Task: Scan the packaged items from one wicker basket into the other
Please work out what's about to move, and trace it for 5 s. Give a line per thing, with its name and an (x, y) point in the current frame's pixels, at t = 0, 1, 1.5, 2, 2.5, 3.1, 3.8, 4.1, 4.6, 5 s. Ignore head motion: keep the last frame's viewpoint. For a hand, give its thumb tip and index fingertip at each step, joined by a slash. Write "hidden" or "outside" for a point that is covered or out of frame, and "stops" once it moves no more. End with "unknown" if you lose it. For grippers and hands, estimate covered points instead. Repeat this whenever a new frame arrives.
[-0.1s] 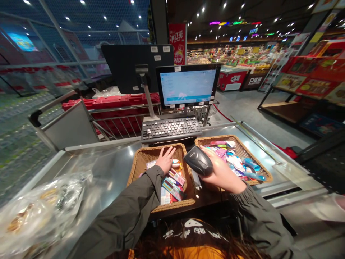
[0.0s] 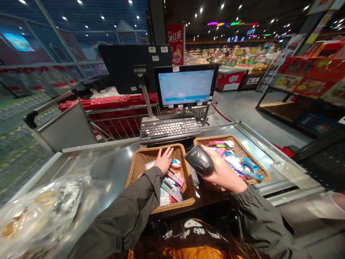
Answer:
black handheld barcode scanner: (199, 160) (261, 144) (260, 141) (260, 143) (228, 145) (196, 151) (179, 156) (176, 158) stops
flat pink candy packet: hidden (220, 151) (218, 150) (221, 137) (196, 131) (173, 138) (159, 144) (157, 145) (154, 147) (151, 157)
left hand: (171, 161)/(172, 163) (220, 156)/(216, 152) (218, 157)/(213, 152) (213, 137)/(212, 140) (185, 132)/(185, 136) (161, 140)/(162, 146) (146, 147)/(148, 152) (143, 148)/(146, 153) (143, 150)/(145, 154) (143, 157)/(145, 160)
right hand: (202, 171)/(196, 152) (253, 151)/(259, 137) (253, 149)/(259, 134) (253, 150)/(258, 136) (226, 156)/(226, 137) (197, 162)/(192, 147) (179, 167)/(174, 154) stops

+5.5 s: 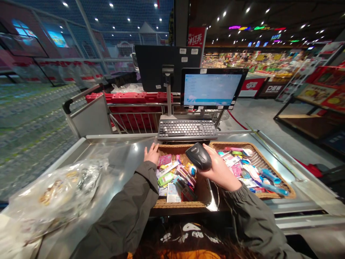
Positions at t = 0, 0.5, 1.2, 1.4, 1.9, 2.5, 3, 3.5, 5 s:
black handheld barcode scanner: (198, 157) (200, 156) (247, 157) (267, 156) (275, 151) (282, 151) (284, 154) (282, 155) (217, 158)
left hand: (157, 158)/(160, 160) (155, 161)/(157, 161) (197, 157)/(199, 154) (219, 157)/(218, 156) (225, 151)/(224, 152) (237, 159)/(236, 161) (221, 160)/(226, 157) (227, 159)/(227, 158) (185, 137)/(183, 135)
right hand: (199, 168)/(195, 153) (201, 167)/(197, 151) (242, 167)/(245, 149) (260, 166)/(265, 148) (270, 159)/(274, 143) (276, 159)/(281, 143) (277, 161)/(281, 145) (276, 162)/(281, 147) (222, 170)/(213, 153)

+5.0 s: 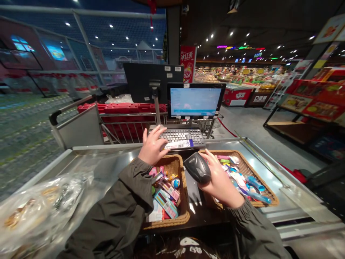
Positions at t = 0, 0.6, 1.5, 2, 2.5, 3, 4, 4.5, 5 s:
black handheld barcode scanner: (197, 168) (196, 170) (181, 176) (173, 176) (183, 174) (236, 169) (251, 166) (228, 166) (218, 167)
long white and blue candy stick pack: (179, 145) (177, 144) (159, 164) (154, 178) (151, 178) stops
flat pink candy packet: (223, 179) (223, 179) (223, 179) (223, 179) (223, 179) (223, 173) (223, 159) (205, 149) (196, 148)
left hand: (168, 147)/(167, 146) (166, 148)/(165, 146) (149, 168)/(149, 166) (147, 179)/(149, 175) (165, 169)/(167, 166) (215, 172)/(217, 170) (213, 152)/(212, 155) (192, 141)/(192, 146) (184, 141)/(183, 145)
right hand: (202, 181)/(194, 163) (200, 183)/(193, 165) (183, 188)/(179, 177) (175, 189)/(171, 177) (185, 186)/(181, 172) (232, 179)/(234, 160) (246, 174)/(252, 156) (226, 176)/(228, 157) (218, 177)/(218, 158)

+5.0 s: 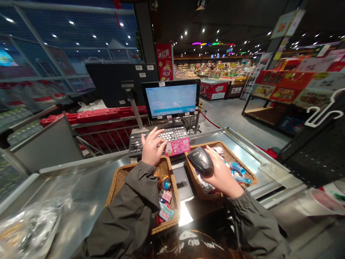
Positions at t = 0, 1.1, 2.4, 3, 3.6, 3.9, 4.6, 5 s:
black handheld barcode scanner: (201, 162) (191, 163) (170, 172) (206, 162) (242, 158) (241, 155) (242, 157) (225, 158)
flat pink candy packet: (178, 147) (163, 150) (157, 176) (158, 176) stops
left hand: (165, 142)/(165, 147) (150, 147)/(152, 152) (148, 172)/(150, 174) (181, 166)/(182, 164) (210, 173)/(211, 175) (212, 174)/(213, 175) unknown
right hand: (202, 172)/(200, 154) (193, 174)/(188, 156) (171, 183)/(167, 167) (203, 172)/(205, 153) (236, 168)/(239, 149) (237, 165)/(241, 147) (237, 165)/(241, 148) (223, 169)/(225, 149)

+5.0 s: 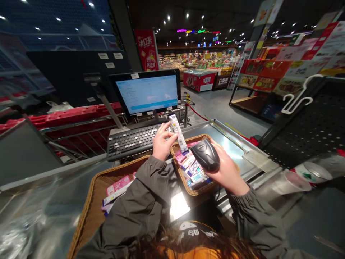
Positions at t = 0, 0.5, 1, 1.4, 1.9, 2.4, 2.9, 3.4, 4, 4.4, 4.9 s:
black handheld barcode scanner: (205, 155) (180, 165) (175, 168) (175, 169) (169, 171) (154, 176) (144, 181) (152, 178) (205, 159) (226, 152) (231, 147)
long white and blue candy stick pack: (178, 134) (154, 139) (150, 141) (148, 142) (137, 149) (122, 166) (132, 186) (138, 204) hidden hidden hidden
left hand: (176, 135)/(176, 139) (155, 139)/(156, 144) (152, 141)/(153, 146) (150, 141)/(151, 148) (140, 145)/(142, 151) (125, 164)/(127, 169) (133, 182)/(135, 186) (139, 188)/(142, 190) (180, 171)/(181, 172) (198, 167)/(197, 167) (203, 155)/(204, 156)
right hand: (204, 167)/(205, 146) (184, 176)/(177, 157) (180, 179)/(171, 161) (179, 180)/(170, 162) (174, 182)/(164, 166) (158, 188)/(149, 174) (147, 193)/(140, 178) (154, 191)/(147, 175) (201, 171)/(205, 149) (221, 162)/(225, 141) (226, 155)/(229, 138)

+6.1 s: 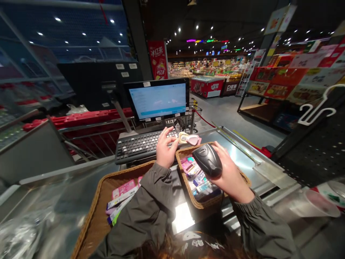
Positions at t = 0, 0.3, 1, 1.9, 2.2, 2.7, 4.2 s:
black handheld barcode scanner: (208, 160) (183, 160) (168, 168) (165, 168) (159, 172) (155, 176) (246, 155)
small pink and cream rounded candy pack: (189, 139) (169, 143) (155, 151) (141, 167) (130, 185) hidden hidden
left hand: (176, 140)/(178, 144) (158, 145)/(160, 150) (144, 152)/(146, 157) (130, 167)/(132, 172) (120, 184)/(121, 189) (116, 215)/(118, 215) (217, 173)/(218, 173)
right hand: (205, 171)/(204, 151) (185, 173)/(180, 155) (172, 181)/(165, 162) (168, 181)/(162, 163) (162, 185)/(157, 169) (156, 189)/(152, 172) (241, 163)/(246, 146)

